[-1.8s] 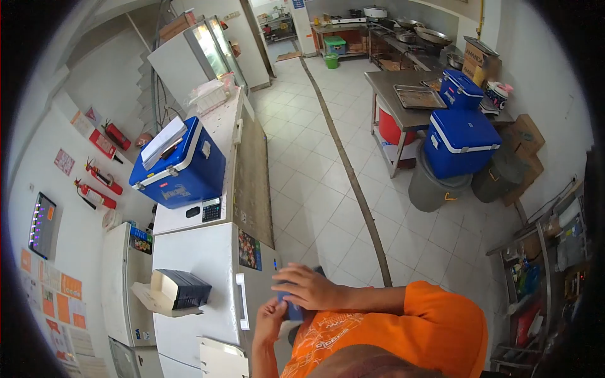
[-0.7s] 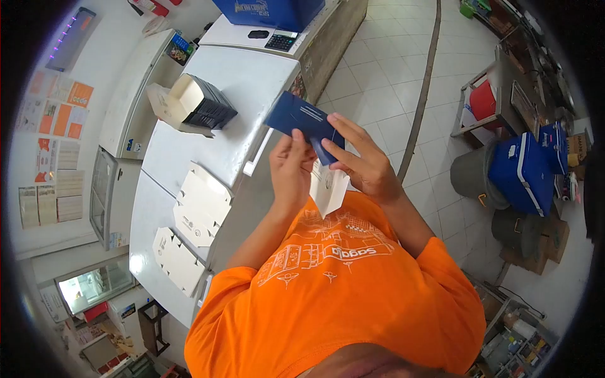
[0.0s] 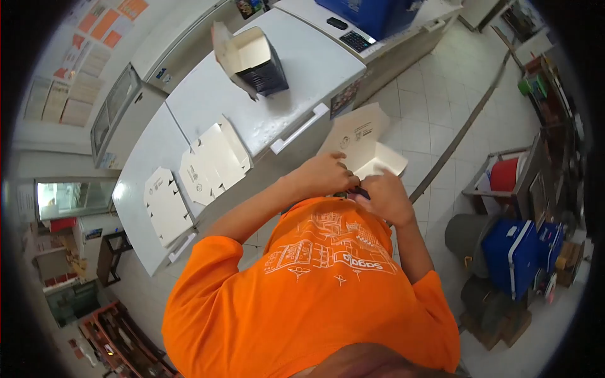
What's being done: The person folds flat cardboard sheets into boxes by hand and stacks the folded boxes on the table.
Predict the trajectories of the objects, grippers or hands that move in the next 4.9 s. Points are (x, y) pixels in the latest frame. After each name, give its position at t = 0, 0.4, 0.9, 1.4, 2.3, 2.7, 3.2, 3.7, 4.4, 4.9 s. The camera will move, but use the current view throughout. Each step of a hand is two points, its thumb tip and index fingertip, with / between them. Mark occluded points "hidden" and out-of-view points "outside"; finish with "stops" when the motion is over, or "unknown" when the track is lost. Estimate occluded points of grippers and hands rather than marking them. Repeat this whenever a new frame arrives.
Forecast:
navy and orange cardboard box: (371, 156) (340, 97) (224, 44) (237, 41) (246, 49) (252, 54) (249, 50) stops
navy and orange cardboard box: (215, 161) (215, 161) (215, 161) (215, 161) (215, 161) (215, 161) (215, 161) (215, 161) (213, 163) (197, 137)
left hand: (341, 187)/(349, 183) (286, 128)/(285, 113) (275, 80)/(267, 76) (266, 80)/(256, 69) (275, 62)/(265, 56) (273, 58)/(269, 51) (235, 136)/(219, 141) (228, 119)/(214, 122) (218, 125)/(212, 127) (178, 128)/(171, 127)
right hand: (355, 201)/(362, 191) (331, 128)/(337, 120) (238, 65)/(240, 57) (244, 63)/(240, 61) (231, 37)/(230, 33) (240, 42)/(239, 41) (275, 25)/(271, 21) (280, 52)/(273, 48) (266, 71)/(256, 66) (201, 123)/(178, 107)

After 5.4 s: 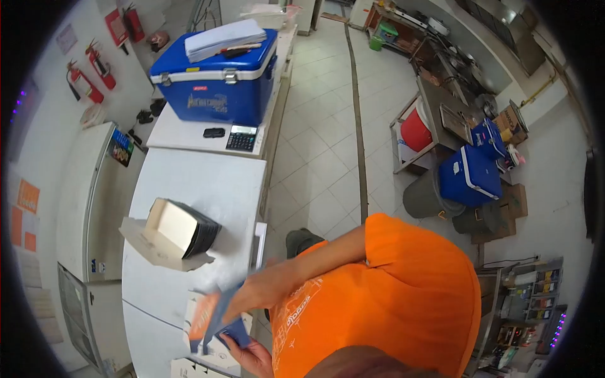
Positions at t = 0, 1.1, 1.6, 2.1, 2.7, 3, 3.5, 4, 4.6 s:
navy and orange cardboard box: (217, 319) (368, 174) (387, 224) (381, 216) (372, 200) (381, 208) (380, 226) (374, 197) (378, 204)
left hand: (217, 336)/(220, 324) (382, 197)/(378, 192) (396, 228)/(392, 220) (390, 218)/(368, 202) (366, 226)/(379, 218) (361, 237)/(364, 230) (370, 241)/(373, 242) (366, 202)/(365, 200) (371, 203)/(371, 201)
right hand: (252, 317)/(234, 321) (399, 201)/(397, 190) (394, 212)/(388, 209) (397, 229)/(393, 211) (389, 201)/(385, 188) (402, 215)/(402, 207) (392, 219)/(388, 214) (390, 225)/(391, 215) (391, 219)/(393, 205)

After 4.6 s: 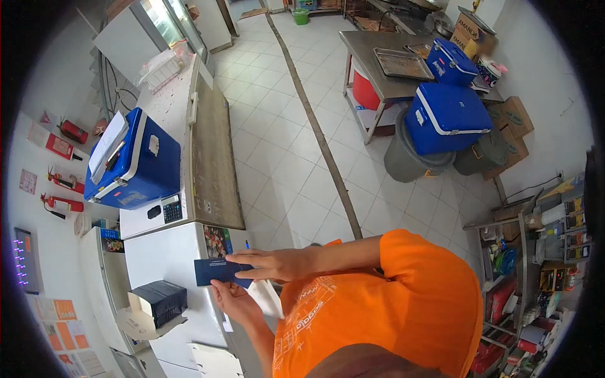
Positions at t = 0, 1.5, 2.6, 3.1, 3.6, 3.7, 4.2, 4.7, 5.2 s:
navy and orange cardboard box: (230, 274) (141, 321) (141, 309) stops
navy and orange cardboard box: (216, 361) (216, 361) (216, 361) (216, 361) outside outside outside outside outside
left hand: (213, 281)/(223, 274) (168, 311)/(156, 312) (181, 314)/(167, 310) (206, 347)/(205, 354) outside outside outside outside outside
right hand: (259, 281)/(237, 277) (146, 330)/(141, 328) (165, 331)/(154, 324) (141, 339)/(133, 333) (172, 364)/(166, 363) (172, 374)/(165, 370) outside outside outside

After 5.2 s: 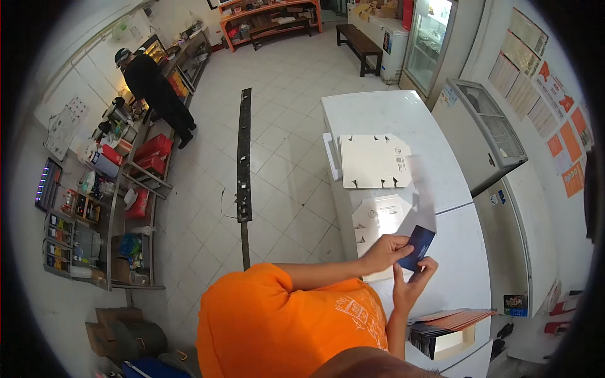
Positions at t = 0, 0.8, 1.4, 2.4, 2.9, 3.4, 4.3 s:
navy and orange cardboard box: (417, 241) (391, 288) (417, 265) (380, 290) (416, 252) (414, 236) (462, 292)
left hand: (412, 248)/(418, 249) (389, 293)/(402, 276) (387, 257)/(402, 253) (375, 294)/(375, 297) (414, 239)/(418, 239) (420, 248)/(416, 260) (420, 318)/(428, 321)
right hand: (406, 265)/(423, 260) (395, 291)/(399, 279) (436, 296)/(431, 282) (396, 292)/(401, 283) (410, 285)/(427, 273) (414, 283)/(434, 260) (430, 339)/(443, 337)

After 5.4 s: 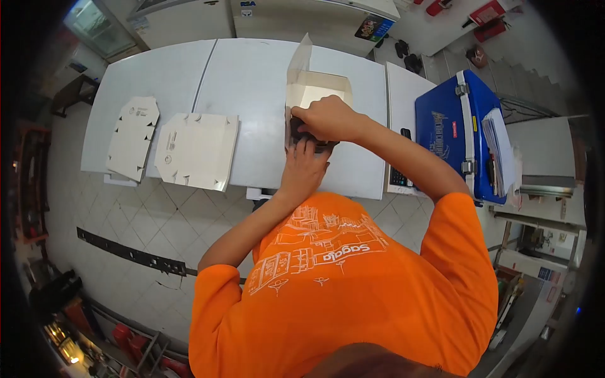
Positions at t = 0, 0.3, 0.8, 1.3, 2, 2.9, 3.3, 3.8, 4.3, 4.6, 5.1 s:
navy and orange cardboard box: (198, 151) (198, 151) (198, 151) (198, 151) (193, 150) (187, 149) (156, 151) (147, 157) (171, 144) (187, 143) (201, 210)
left hand: (326, 166)/(328, 144) (334, 166)/(333, 142) (337, 166)/(331, 142) (226, 155)/(214, 144) (233, 142)/(222, 123) (218, 125)/(210, 120) (162, 151)/(157, 143) (144, 152)/(153, 138) (152, 145)/(179, 140) (171, 145)/(195, 142) (195, 206)/(195, 205)
right hand: (306, 128)/(304, 118) (316, 131)/(311, 125) (310, 157)/(311, 132) (317, 189)/(319, 172) (177, 208)/(178, 197) (204, 195)/(205, 185) (181, 170)/(171, 143) (163, 190)/(157, 171) (176, 178)/(165, 162) (181, 171)/(175, 152) (185, 203)/(184, 193)

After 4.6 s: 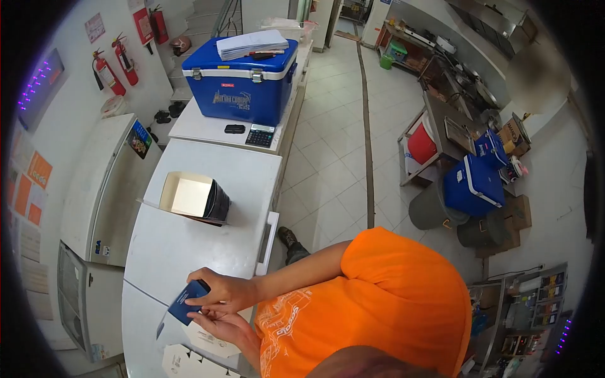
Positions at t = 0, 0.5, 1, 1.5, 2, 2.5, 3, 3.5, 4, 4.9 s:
navy and orange cardboard box: (189, 302) (254, 311) (252, 318) (251, 311) (216, 281) (240, 293) (255, 299) (261, 300) (216, 293) (218, 271)
left hand: (188, 315)/(192, 298) (250, 315)/(248, 314) (252, 321)/(236, 307) (253, 316)/(237, 298) (222, 316)/(194, 304) (227, 325)/(227, 322) (257, 324)/(260, 319) (259, 321)/(264, 319) (210, 309)/(209, 298) (237, 280)/(246, 287)
right hand: (209, 311)/(188, 306) (241, 319)/(234, 320) (247, 321)/(244, 320) (249, 311)/(240, 310) (238, 304)/(225, 277) (257, 276)/(246, 268) (258, 323)/(253, 317) (258, 317)/(253, 314) (257, 314)/(244, 307) (260, 287)/(238, 265)

